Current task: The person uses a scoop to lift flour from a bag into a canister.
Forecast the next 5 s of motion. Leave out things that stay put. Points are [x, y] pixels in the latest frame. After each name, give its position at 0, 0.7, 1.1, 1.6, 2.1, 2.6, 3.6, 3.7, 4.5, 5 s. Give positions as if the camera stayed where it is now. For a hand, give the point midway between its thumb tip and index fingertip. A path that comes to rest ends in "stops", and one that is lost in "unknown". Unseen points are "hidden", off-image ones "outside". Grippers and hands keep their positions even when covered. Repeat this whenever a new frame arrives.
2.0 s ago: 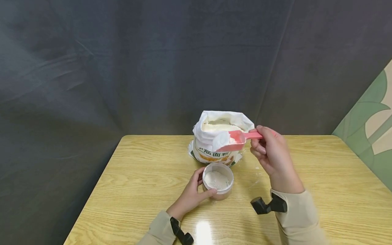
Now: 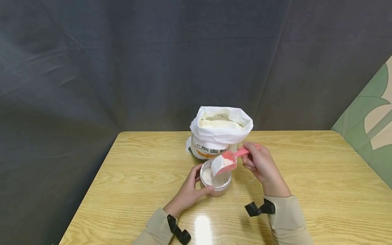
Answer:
pink plastic scoop: [230, 160] [229, 164] [229, 165] [228, 167] [227, 167] [227, 167] [228, 166] [229, 165] [229, 160] [232, 154]
right hand: [246, 147] [242, 150] [242, 153] [238, 154] [237, 156] [238, 155] [237, 156] [238, 156] [244, 148] [251, 143]

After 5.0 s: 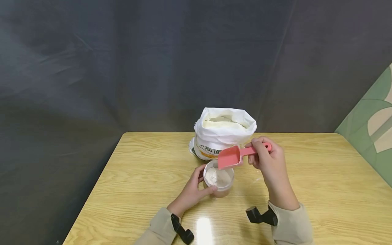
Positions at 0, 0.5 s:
pink plastic scoop: [236, 154] [239, 136]
right hand: [254, 144] [262, 123]

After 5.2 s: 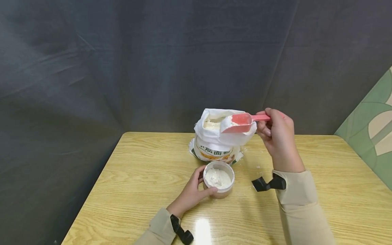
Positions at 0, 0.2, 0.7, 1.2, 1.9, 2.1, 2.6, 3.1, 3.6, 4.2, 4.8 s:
pink plastic scoop: [244, 122] [244, 128] [242, 144] [241, 154] [237, 159] [236, 160] [235, 163] [234, 164] [235, 163] stops
right hand: [267, 111] [266, 118] [264, 136] [262, 143] [256, 144] [252, 145] [247, 148] stops

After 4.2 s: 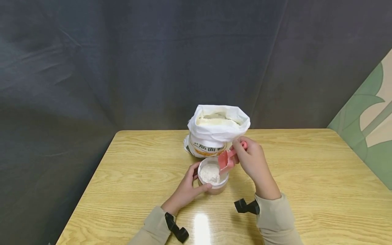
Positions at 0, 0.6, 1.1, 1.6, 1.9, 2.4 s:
pink plastic scoop: [228, 159] [228, 157] [232, 152] [246, 131] [253, 112] [242, 119]
right hand: [238, 146] [241, 144] [249, 138] [268, 116] [277, 99] [258, 107]

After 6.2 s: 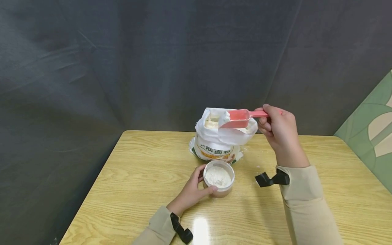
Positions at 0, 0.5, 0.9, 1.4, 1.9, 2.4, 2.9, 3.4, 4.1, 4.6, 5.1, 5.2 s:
pink plastic scoop: [243, 117] [244, 130] [243, 142] [240, 152] [237, 157] [234, 162] [227, 168] [227, 170] [232, 167] [238, 162] [240, 159] [241, 158]
right hand: [263, 108] [267, 120] [266, 133] [261, 141] [255, 145] [249, 151] [237, 159] [234, 160] [240, 159] [247, 154] [256, 148] [258, 147]

